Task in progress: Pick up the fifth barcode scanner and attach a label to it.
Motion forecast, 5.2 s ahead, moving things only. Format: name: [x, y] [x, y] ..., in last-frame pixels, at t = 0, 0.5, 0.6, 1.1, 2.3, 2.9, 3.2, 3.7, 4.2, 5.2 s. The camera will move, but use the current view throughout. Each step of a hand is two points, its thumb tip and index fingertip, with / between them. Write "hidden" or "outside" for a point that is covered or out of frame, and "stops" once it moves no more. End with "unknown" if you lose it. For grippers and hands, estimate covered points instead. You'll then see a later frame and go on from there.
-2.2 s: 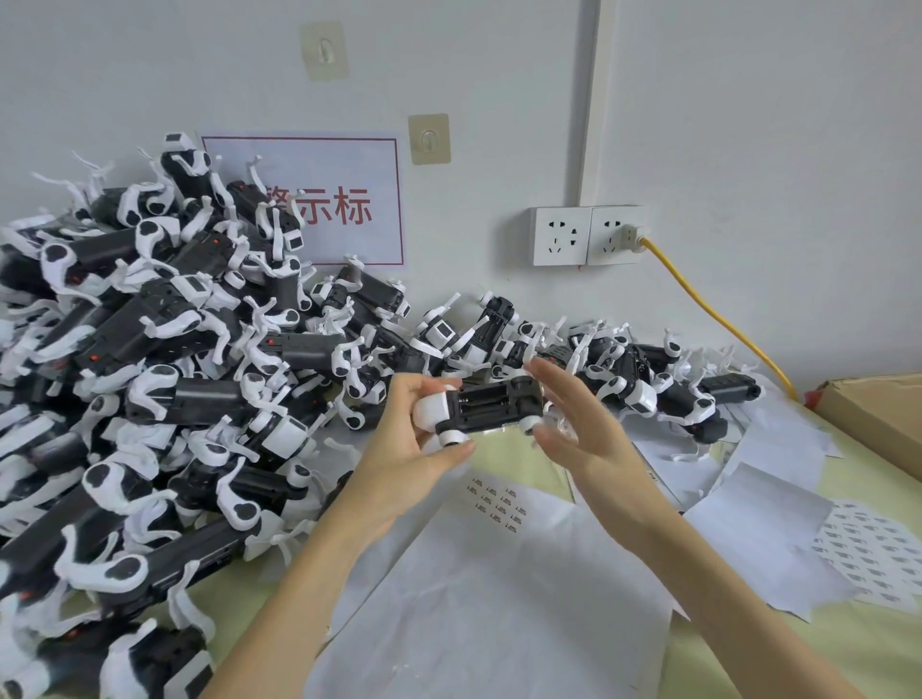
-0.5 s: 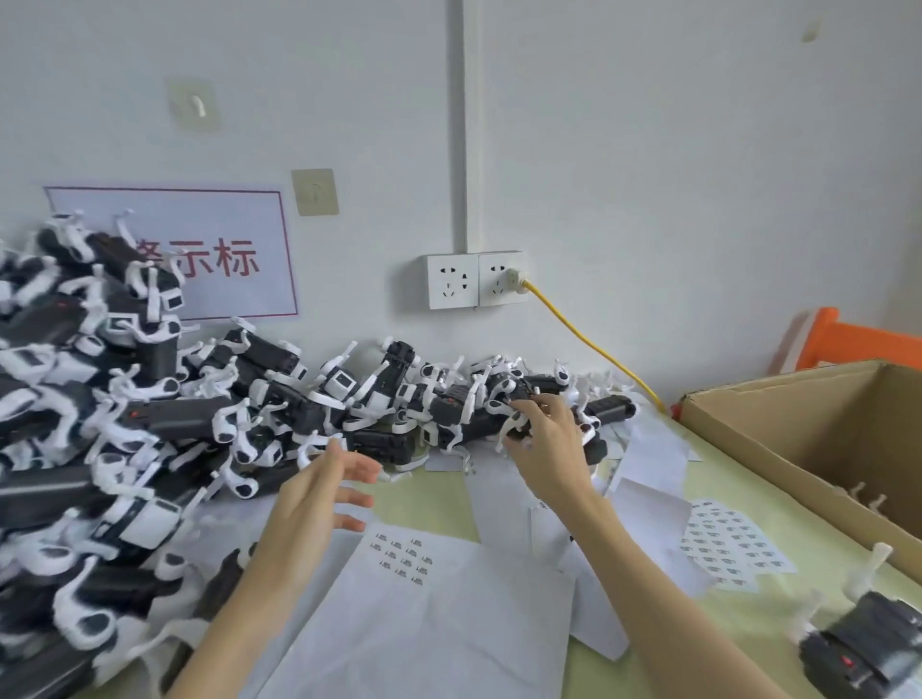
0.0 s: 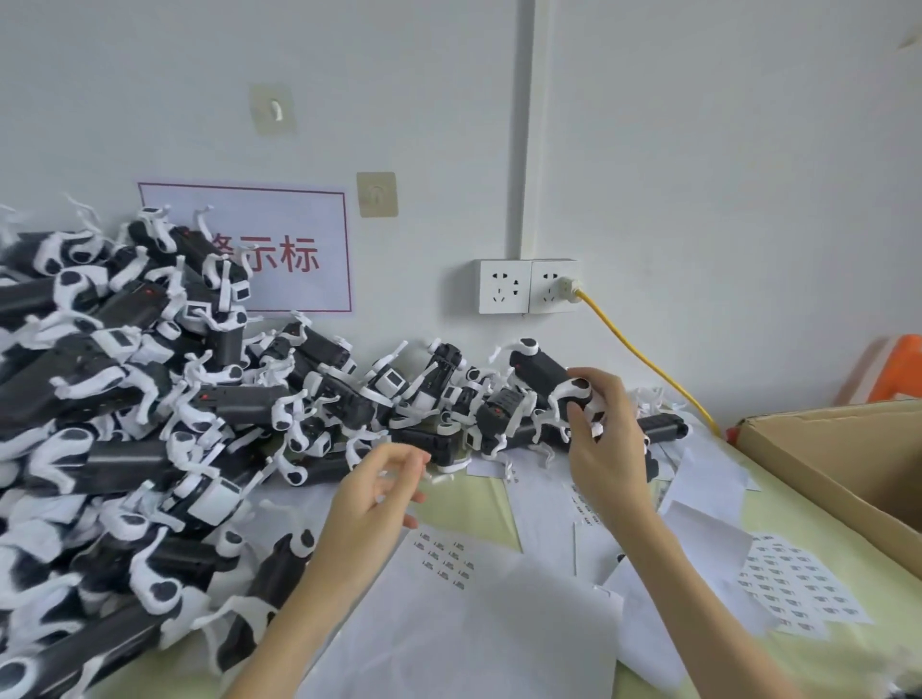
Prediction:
black and white robot dog toy: [545, 376] [442, 452] [445, 448] [496, 408] hidden hidden hidden hidden hidden hidden
black and white robot dog toy: [497, 417] [497, 417] [497, 417] hidden [502, 416] [437, 455] [512, 480] [590, 539] stops
black and white robot dog toy: [426, 442] [426, 442] [426, 442] [426, 442] [426, 442] [426, 442] [426, 442] [413, 445] [431, 431] [438, 461]
left hand: [418, 458]/[433, 461] [370, 427]/[400, 437] [375, 427]/[404, 435] [376, 429]/[419, 440] [431, 474]/[426, 447] [450, 495]/[415, 439] [477, 539]/[459, 469] [455, 515]/[446, 501] [433, 493]/[425, 479] [425, 465]/[406, 442]
right hand: [578, 409]/[572, 374] [497, 452]/[476, 423] [502, 448]/[483, 420] [529, 413]/[536, 411] [545, 413]/[537, 378] [508, 433]/[491, 413] [554, 433]/[540, 430] [439, 460]/[426, 415] [442, 443]/[453, 398] [483, 428]/[463, 435]

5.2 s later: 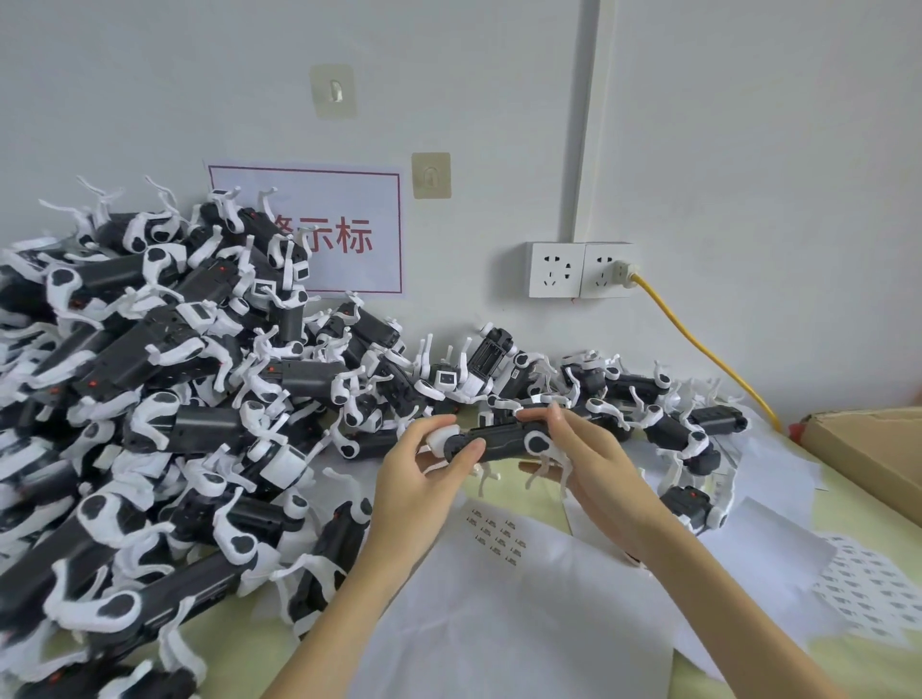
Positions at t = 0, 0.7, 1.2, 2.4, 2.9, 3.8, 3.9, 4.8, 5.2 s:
black and white robot dog toy: [493, 441] [524, 421] stops
black and white robot dog toy: hidden hidden [562, 399] [501, 433] [486, 426] [505, 444] [507, 441] [481, 453] [489, 452]
left hand: [479, 444]/[459, 421] [396, 398]/[453, 427] [437, 416]/[462, 434] [460, 409]/[478, 434] [473, 478]/[450, 419] [504, 463]/[466, 416] [506, 464]/[470, 431] [459, 414]/[449, 460] [468, 466]/[467, 411]
right hand: [539, 411]/[516, 417] [566, 413]/[558, 398] [581, 406]/[559, 393] [537, 417]/[507, 453] [517, 439]/[529, 385] [539, 422]/[508, 427] [538, 426]/[505, 429] [518, 436]/[499, 468] [501, 499]/[507, 435]

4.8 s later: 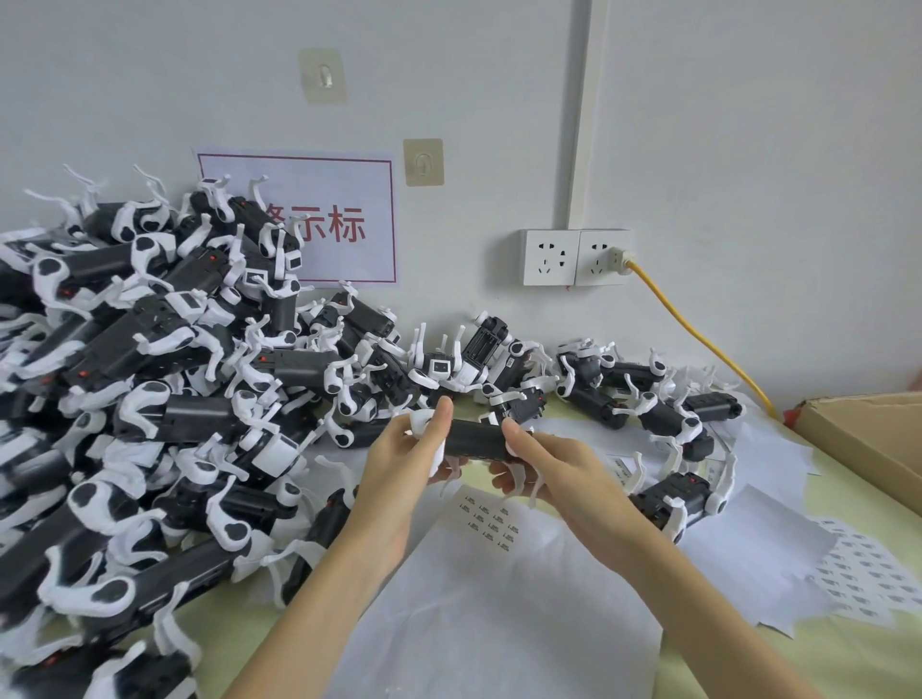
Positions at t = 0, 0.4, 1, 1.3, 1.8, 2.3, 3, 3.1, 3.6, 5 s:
black and white robot dog toy: [473, 440] [481, 439] [499, 431] [502, 452] [506, 448] [500, 445] [502, 441] [509, 446] [487, 426] [441, 437]
left hand: [450, 400]/[441, 446] [459, 453]/[459, 398] [505, 469]/[472, 396] [542, 469]/[512, 428] [506, 497]/[485, 409] [500, 478]/[480, 367] [491, 453]/[453, 367] [502, 508]/[493, 402] [457, 411]/[447, 467] [483, 469]/[476, 471]
right hand: [508, 422]/[491, 455] [493, 484]/[499, 421] [514, 456]/[510, 397] [520, 484]/[482, 455] [518, 467]/[528, 411] [534, 407]/[500, 428] [532, 400]/[507, 418] [544, 395]/[517, 415] [544, 399]/[502, 434] [493, 487]/[480, 479]

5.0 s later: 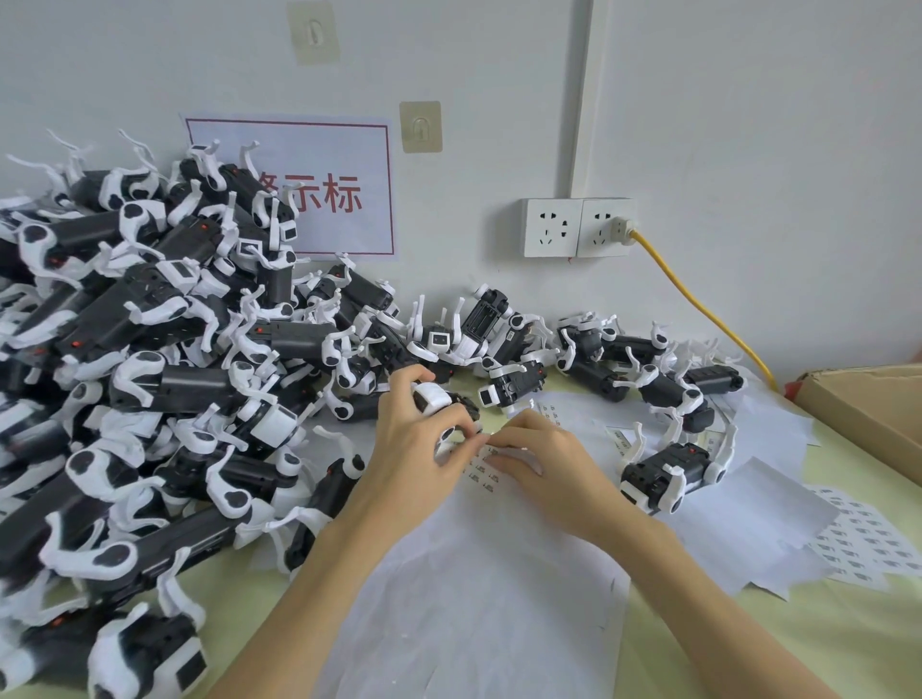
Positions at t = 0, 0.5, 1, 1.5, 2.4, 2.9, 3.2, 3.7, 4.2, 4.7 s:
black and white robot dog toy: [441, 408] [440, 407] [438, 407] [434, 405] [491, 395] [474, 409] [480, 413] [486, 420] [492, 428] [492, 431]
small label sticker: [486, 444] [479, 438] [479, 437] [482, 427] [517, 386] [505, 390] [506, 395] [505, 401] stops
left hand: [482, 439]/[475, 441] [470, 428]/[463, 441] [464, 428]/[461, 437] [460, 429]/[459, 433] [512, 412]/[484, 378] [459, 403]/[470, 344] [467, 407]/[478, 346] [480, 408]/[490, 348] [484, 413]/[502, 354] [485, 417]/[510, 362]
right hand: [493, 457]/[480, 450] [493, 450]/[485, 438] [488, 449]/[483, 437] [495, 433]/[487, 430] [524, 384]/[507, 384] [516, 389]/[505, 387] [507, 402]/[502, 397] [507, 405]/[503, 400] [508, 406]/[520, 383] [506, 406]/[518, 387]

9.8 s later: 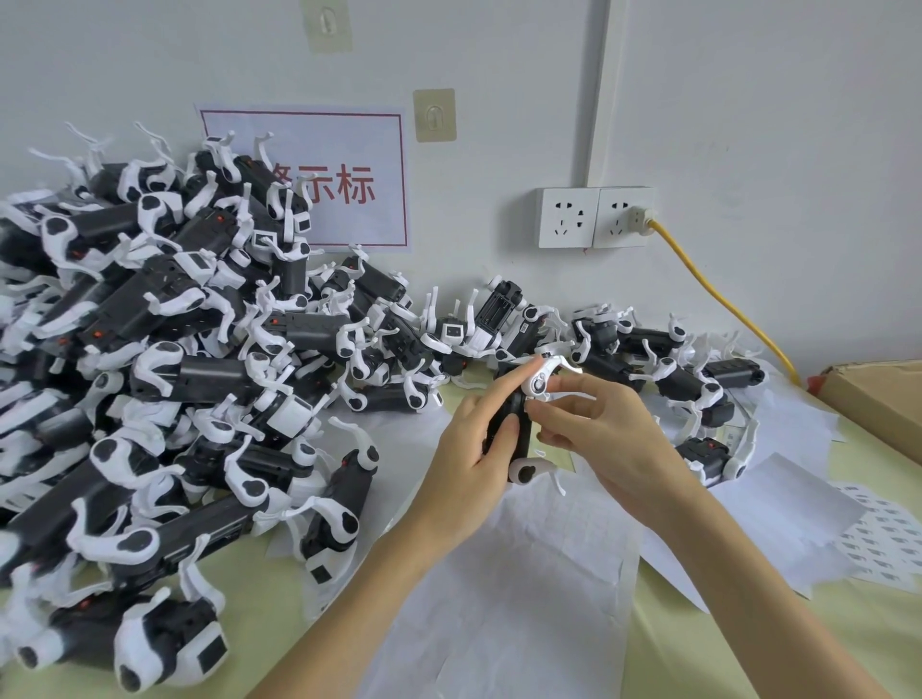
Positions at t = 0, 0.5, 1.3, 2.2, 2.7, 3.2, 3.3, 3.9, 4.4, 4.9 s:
black and white robot dog toy: [511, 425] [516, 417] [507, 413] [499, 407] [510, 379] [509, 403] [506, 398] [679, 270] hidden hidden
left hand: [508, 413]/[538, 359] [506, 403]/[529, 347] [490, 406]/[527, 354] [499, 400]/[503, 382] [503, 406]/[493, 365] [484, 439]/[490, 363] [486, 437]/[487, 363] [444, 339]/[478, 359] [451, 371]/[489, 403] [446, 374]/[470, 395]
right hand: [527, 404]/[531, 394] [538, 387]/[528, 390] [518, 393]/[518, 394] [522, 393]/[515, 365] [545, 382]/[542, 355] [528, 428]/[529, 380] [528, 424]/[524, 372] [729, 296]/[653, 296] [664, 321]/[635, 321] [552, 405]/[509, 339]

